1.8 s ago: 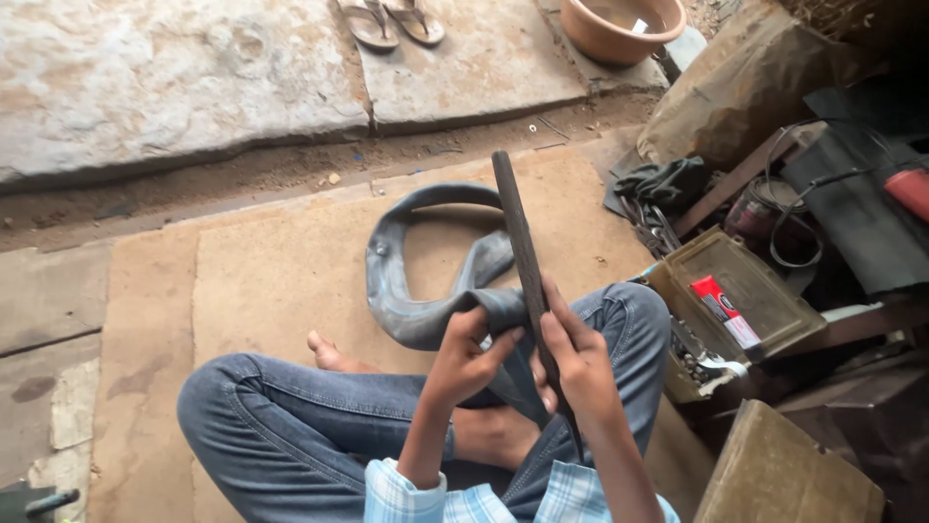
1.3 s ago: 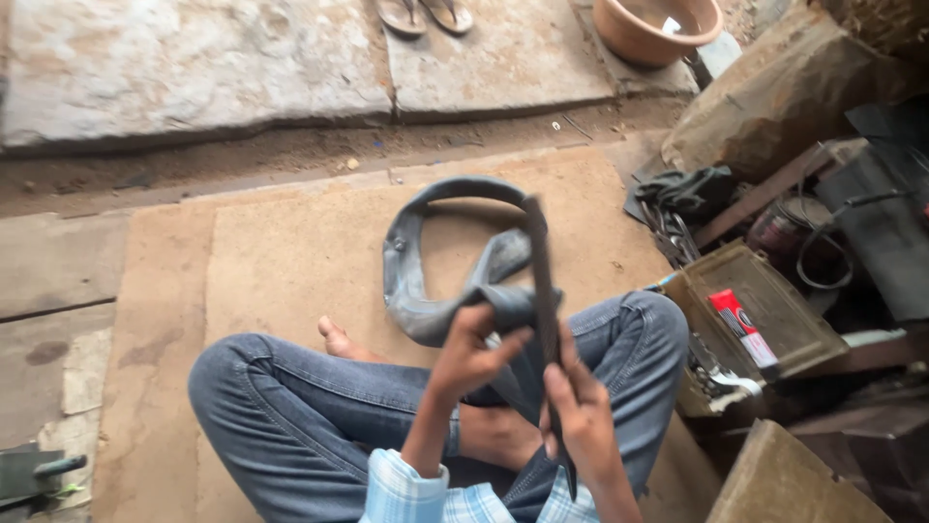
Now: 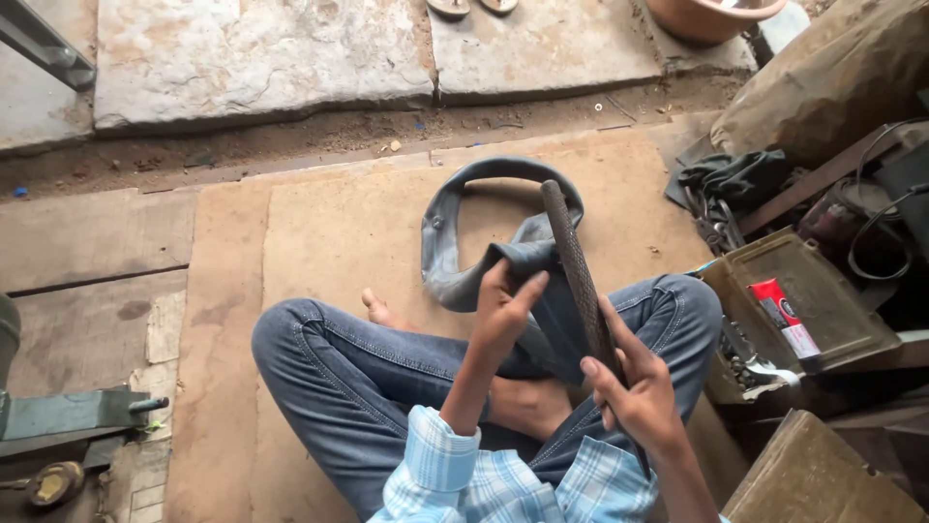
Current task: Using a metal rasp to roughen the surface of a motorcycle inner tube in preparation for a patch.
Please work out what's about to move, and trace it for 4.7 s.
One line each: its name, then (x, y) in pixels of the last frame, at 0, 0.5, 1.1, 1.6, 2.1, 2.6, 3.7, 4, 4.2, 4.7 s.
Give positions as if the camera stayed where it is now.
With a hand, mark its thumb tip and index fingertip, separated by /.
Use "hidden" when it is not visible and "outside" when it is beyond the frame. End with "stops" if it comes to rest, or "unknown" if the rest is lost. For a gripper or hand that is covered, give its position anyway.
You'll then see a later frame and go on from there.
metal rasp: (589, 308) (594, 258) (573, 280) (591, 306) (603, 252) (576, 208) (567, 317) (555, 249) (559, 285) (564, 245)
grey rubber inner tube: (511, 261) (528, 279) (520, 268) (502, 247) (513, 261) (526, 277) (500, 260) (505, 274) (497, 256) (498, 259)
left hand: (545, 276)/(545, 254) (563, 309)/(564, 288) (549, 300)/(548, 279) (527, 265)/(528, 240) (520, 282)/(517, 259) (549, 306)/(552, 281) (524, 286)/(521, 263) (529, 299)/(532, 278) (511, 275)/(509, 253) (516, 277)/(513, 257)
right hand: (586, 365)/(603, 302) (611, 305)/(608, 257) (600, 338)/(600, 300) (611, 378)/(617, 330) (612, 322)/(621, 280) (584, 272)/(597, 225) (581, 382)/(590, 334) (567, 308)/(575, 264) (583, 349)/(589, 304) (562, 304)/(580, 258)

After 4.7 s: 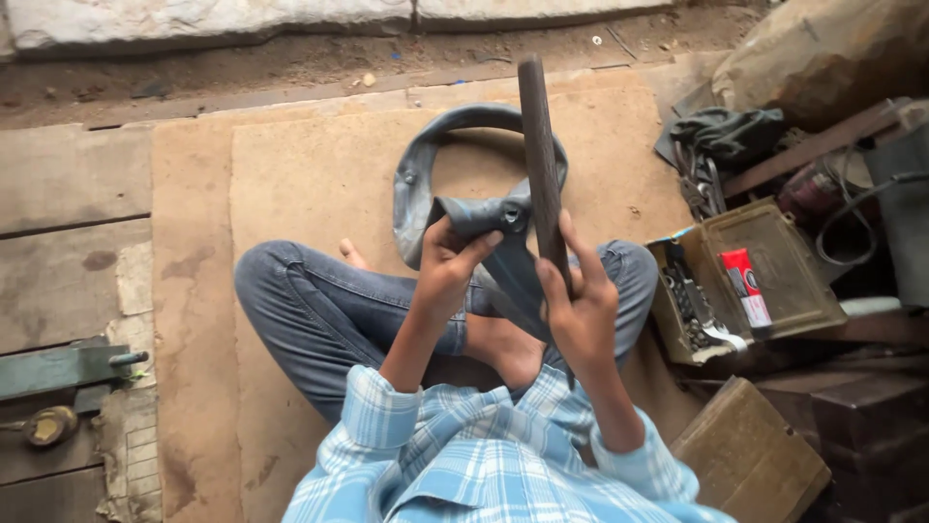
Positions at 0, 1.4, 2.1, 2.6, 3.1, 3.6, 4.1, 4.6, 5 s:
metal rasp: (547, 206) (545, 249) (567, 284) (537, 243) (545, 215) (558, 222) (538, 280) (529, 217) (542, 308)
grey rubber inner tube: (479, 216) (473, 212) (479, 217) (478, 220) (495, 237) (498, 238) (473, 212) (485, 230) (476, 216)
left hand: (496, 236)/(495, 215) (489, 232)/(490, 215) (490, 238)/(489, 217) (494, 240)/(491, 221) (522, 264)/(523, 245) (526, 268)/(529, 246) (485, 231)/(485, 209) (510, 256)/(515, 239) (496, 236)/(496, 217)
right hand: (540, 267)/(563, 221) (559, 306)/(567, 261) (578, 341)/(590, 292) (549, 288)/(557, 244) (552, 257)/(562, 213) (557, 258)/(570, 216) (549, 323)/(556, 281) (534, 252)/(544, 208) (550, 349)/(567, 301)

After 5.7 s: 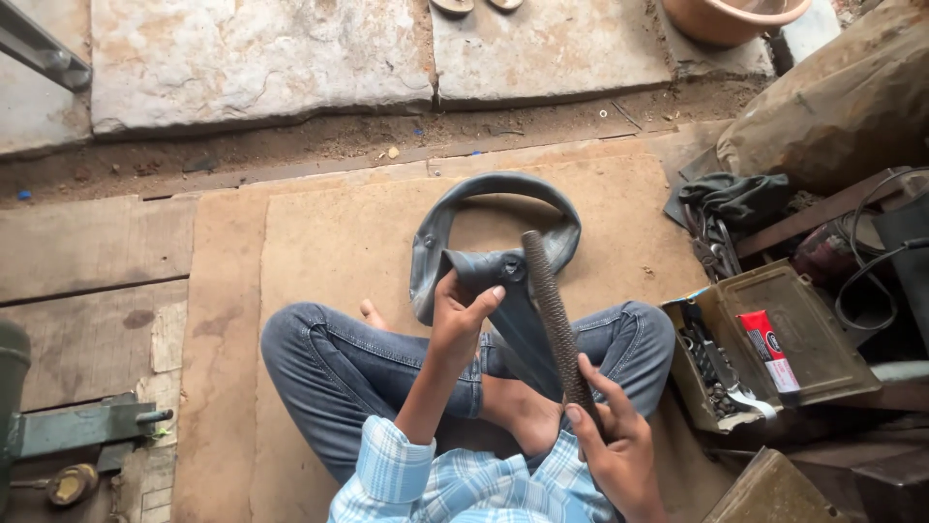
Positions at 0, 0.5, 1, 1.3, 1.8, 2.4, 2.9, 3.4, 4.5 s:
metal rasp: (563, 352) (554, 354) (556, 336) (548, 304) (560, 352) (568, 365) (563, 352) (548, 289) (566, 368)
left hand: (500, 289)/(498, 266) (502, 289)/(501, 266) (507, 289)/(505, 266) (524, 303)/(525, 282) (520, 297)/(522, 279) (519, 299)/(517, 277) (510, 291)/(509, 267) (516, 300)/(517, 277) (511, 308)/(513, 289)
right hand: (572, 408)/(585, 360) (558, 413)/(572, 357) (568, 410)/(581, 357) (548, 339)/(564, 293) (570, 407)/(579, 358) (573, 412)/(583, 362) (577, 423)/(590, 367) (549, 335)/(563, 283) (578, 428)/(588, 373)

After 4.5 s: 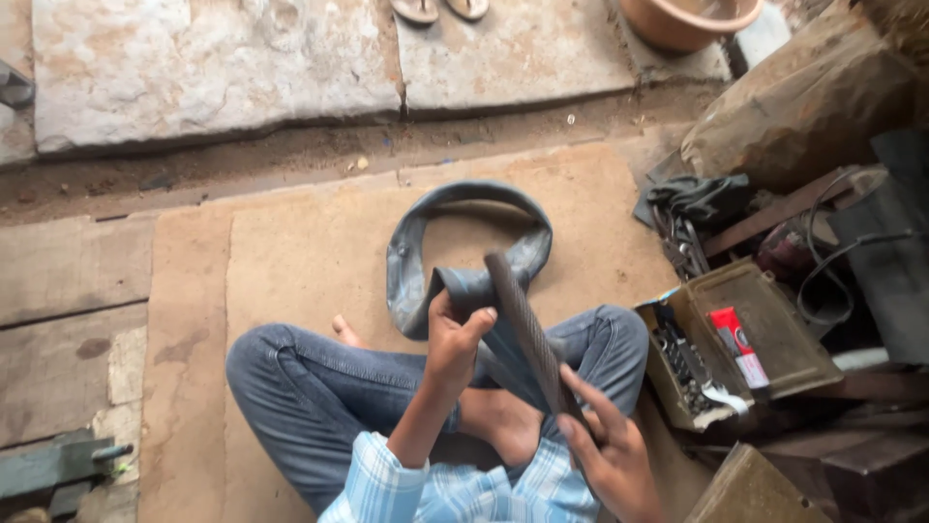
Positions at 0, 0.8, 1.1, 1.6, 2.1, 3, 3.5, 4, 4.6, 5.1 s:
metal rasp: (546, 369) (529, 363) (535, 291) (539, 333) (533, 343) (549, 265) (527, 290) (533, 366) (542, 359) (528, 301)
grey rubber inner tube: (469, 286) (463, 273) (487, 288) (475, 282) (468, 268) (481, 285) (480, 307) (460, 276) (459, 253) (471, 276)
left hand: (491, 311)/(493, 292) (483, 295)/(482, 273) (506, 315)/(506, 292) (494, 307)/(493, 282) (490, 291)/(487, 266) (502, 311)/(501, 289) (508, 336)/(506, 316) (479, 294)/(478, 271) (465, 273)/(465, 249) (497, 298)/(494, 274)
right hand: (559, 428)/(567, 373) (537, 423)/(550, 369) (532, 333)/(552, 286) (539, 382)/(555, 331) (545, 403)/(556, 347) (540, 321)/(559, 278) (528, 331)/(542, 294) (534, 433)/(551, 370) (548, 417)/(569, 362) (544, 364)/(554, 316)

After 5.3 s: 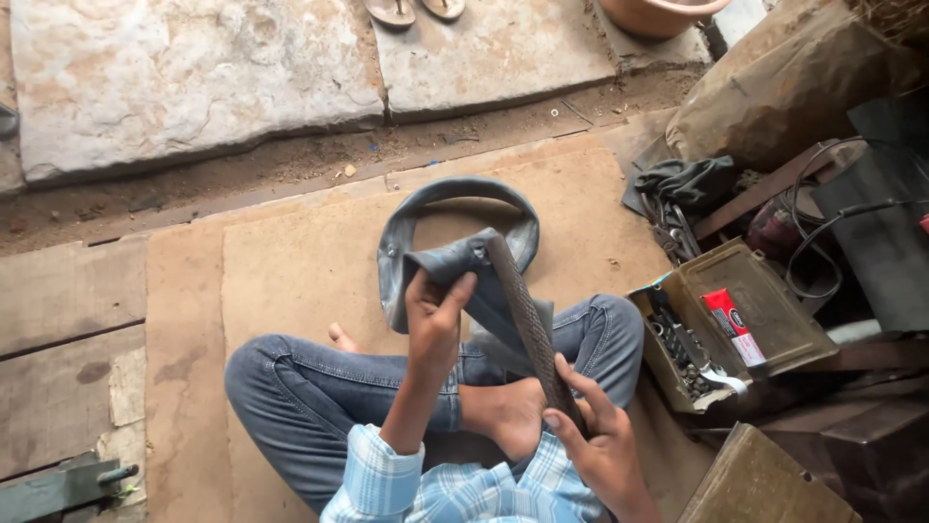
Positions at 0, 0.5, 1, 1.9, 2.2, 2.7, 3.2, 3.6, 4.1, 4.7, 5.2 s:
metal rasp: (539, 354) (528, 358) (518, 305) (507, 327) (519, 346) (521, 345) (525, 347) (524, 283) (525, 368) (505, 352) (508, 324)
grey rubber inner tube: (459, 259) (448, 265) (462, 294) (445, 277) (445, 270) (446, 265) (449, 266) (465, 269) (445, 264) (434, 270) (437, 252)
left hand: (469, 278)/(466, 258) (457, 283)/(455, 259) (490, 317)/(489, 295) (466, 294)/(463, 269) (463, 287)/(461, 263) (463, 284)/(459, 259) (466, 284)/(462, 261) (484, 291)/(481, 270) (462, 284)/(457, 263) (454, 290)/(451, 263) (455, 268)/(452, 245)
right hand: (549, 416)/(562, 362) (531, 432)/(551, 364) (525, 357)/(534, 311) (522, 388)/(530, 337) (535, 409)/(543, 355) (540, 410)/(549, 358) (537, 413)/(552, 357) (525, 334)/(540, 285) (540, 422)/(549, 380) (525, 408)/(529, 362) (531, 381)/(535, 335)

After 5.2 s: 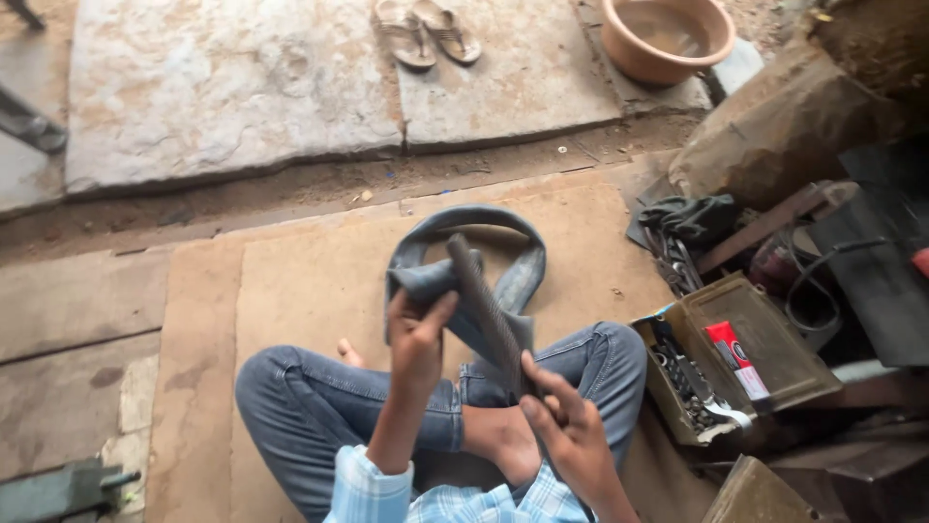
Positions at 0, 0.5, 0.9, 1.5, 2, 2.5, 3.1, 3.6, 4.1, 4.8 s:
metal rasp: (505, 349) (512, 312) (510, 337) (509, 282) (509, 338) (498, 331) (495, 307) (482, 258) (489, 331) (511, 367)
grey rubber inner tube: (436, 280) (464, 311) (452, 293) (467, 301) (435, 278) (432, 281) (443, 292) (452, 299) (434, 293) (428, 279)
left hand: (452, 295)/(449, 274) (493, 330)/(492, 309) (475, 308)/(473, 287) (488, 325)/(487, 300) (452, 294)/(446, 269) (454, 301)/(448, 277) (463, 312)/(461, 290) (472, 319)/(470, 296) (452, 308)/(447, 287) (436, 292)/(432, 268)
right hand: (529, 405)/(532, 359) (524, 361)/(528, 318) (513, 406)/(528, 342) (512, 367)/(532, 309) (530, 420)/(543, 371) (518, 409)/(530, 360) (516, 390)/(526, 343) (503, 325)/(510, 280) (512, 391)/(518, 348) (535, 438)/(539, 397)

